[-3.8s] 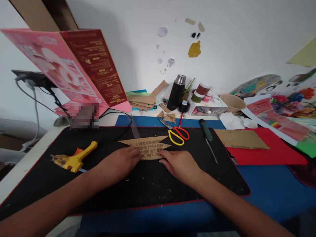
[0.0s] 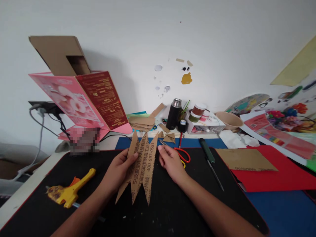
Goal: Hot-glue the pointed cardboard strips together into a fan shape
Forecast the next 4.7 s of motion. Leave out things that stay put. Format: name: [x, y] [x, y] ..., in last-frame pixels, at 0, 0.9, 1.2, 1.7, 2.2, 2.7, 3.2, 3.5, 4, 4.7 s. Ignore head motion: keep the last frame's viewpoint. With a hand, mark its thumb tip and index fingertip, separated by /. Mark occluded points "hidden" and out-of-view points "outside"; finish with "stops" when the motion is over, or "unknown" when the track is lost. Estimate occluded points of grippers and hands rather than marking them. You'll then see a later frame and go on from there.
pointed printed cardboard strips joined together: [141, 165] [146, 167] [147, 170] [147, 171] [144, 171] [145, 170] [140, 169] [141, 166] [139, 165] [141, 160]
left hand: [140, 153]/[142, 149] [146, 163]/[147, 162] [148, 165]/[149, 164] [149, 166]/[149, 166] [146, 164]/[147, 163] [146, 165]/[147, 167] [140, 161]/[142, 160] [141, 162]/[142, 161] [137, 159]/[139, 157] [144, 164]/[142, 169]
right hand: [158, 145]/[156, 153] [157, 150]/[160, 158] [155, 153]/[160, 160] [153, 153]/[158, 160] [149, 158]/[148, 162] [149, 158]/[149, 162] [145, 162]/[143, 164] [146, 165]/[146, 169] [145, 164]/[142, 167] [146, 166]/[147, 168]

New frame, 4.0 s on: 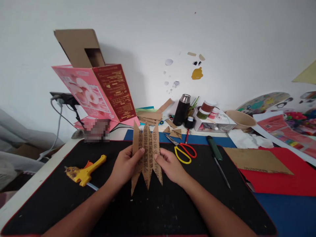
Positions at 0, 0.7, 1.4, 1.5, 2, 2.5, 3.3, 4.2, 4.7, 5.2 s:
pointed printed cardboard strips joined together: [147, 155] [149, 151] [146, 148] [146, 149] [147, 149] [151, 154] [154, 157] [150, 150] [147, 150] [147, 150]
left hand: [146, 148]/[147, 148] [151, 154]/[149, 159] [149, 150]/[146, 153] [149, 151]/[146, 154] [150, 151]/[147, 153] [154, 156]/[152, 158] [158, 160]/[154, 162] [152, 156]/[151, 156] [150, 151]/[147, 153] [150, 151]/[147, 152]
right hand: [152, 154]/[149, 157] [153, 157]/[154, 159] [152, 156]/[150, 161] [152, 157]/[152, 162] [154, 153]/[151, 160] [155, 152]/[153, 155] [159, 148]/[158, 156] [154, 153]/[155, 160] [153, 153]/[150, 160] [153, 154]/[150, 159]

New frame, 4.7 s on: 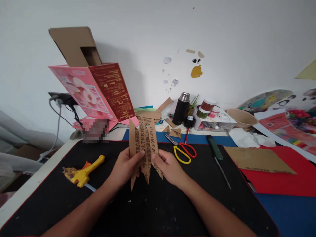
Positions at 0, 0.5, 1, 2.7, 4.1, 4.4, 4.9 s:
pointed printed cardboard strips joined together: [145, 150] [145, 150] [149, 155] [157, 150] [156, 150] [153, 153] [148, 162]
left hand: [148, 151]/[145, 153] [148, 151]/[145, 152] [153, 156]/[150, 156] unknown
right hand: [151, 153]/[149, 160] [151, 154]/[148, 159] [156, 149]/[152, 156] [164, 140]/[165, 154] [164, 142]/[164, 155] [160, 145]/[162, 158] [155, 151]/[159, 164]

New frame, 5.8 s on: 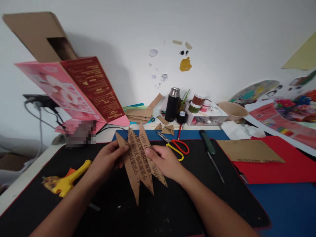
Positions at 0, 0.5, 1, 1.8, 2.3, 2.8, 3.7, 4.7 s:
pointed printed cardboard strips joined together: [139, 161] [136, 163] [136, 161] [140, 156] [143, 156] [148, 145] [143, 138] [133, 173]
left hand: [131, 146]/[130, 147] [130, 148]/[129, 148] [130, 147]/[130, 146] [134, 149]/[139, 146] [135, 154]/[139, 155] [139, 177]/[145, 165] [125, 143]/[130, 142] [114, 150]/[125, 150]
right hand: [146, 149]/[152, 161] [142, 154]/[152, 164] [142, 154]/[153, 164] [143, 151]/[141, 152] [149, 144]/[152, 153] [158, 135]/[159, 145] [143, 149]/[143, 162] [140, 164]/[149, 171]

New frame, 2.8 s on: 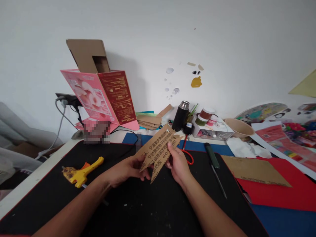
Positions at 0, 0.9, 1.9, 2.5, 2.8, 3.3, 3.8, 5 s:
pointed printed cardboard strips joined together: [159, 150] [154, 143] [142, 174] [150, 160] [149, 162] [151, 164] [152, 162] [151, 159]
left hand: [149, 177]/[154, 167] [139, 145]/[142, 145] [130, 150]/[137, 152] [147, 154]/[149, 153] [146, 156]/[146, 158] [147, 156]/[147, 159] [151, 160]/[151, 160] [145, 158]/[145, 158]
right hand: [168, 142]/[167, 151] [154, 153]/[152, 165] [150, 166]/[157, 174] [155, 154]/[152, 158] [154, 156]/[151, 159] [155, 156]/[153, 161] [157, 154]/[155, 159] [154, 156]/[151, 156]

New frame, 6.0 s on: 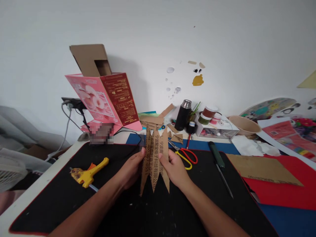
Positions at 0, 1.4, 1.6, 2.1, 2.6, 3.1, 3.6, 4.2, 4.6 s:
pointed printed cardboard strips joined together: [155, 159] [153, 158] [151, 158] [150, 165] [150, 173] [148, 171] [154, 167] stops
left hand: [148, 148]/[157, 154] [149, 149]/[156, 152] [154, 157]/[155, 154] [154, 165]/[158, 159] [155, 160]/[157, 158] [160, 158]/[160, 157] [164, 155]/[163, 155] [163, 153]/[161, 152] [162, 153]/[161, 153]
right hand: [158, 153]/[154, 152] [157, 154]/[153, 152] [156, 155]/[153, 156] [161, 150]/[163, 158] [158, 152]/[158, 158] [159, 151]/[159, 158] [163, 149]/[162, 153] stops

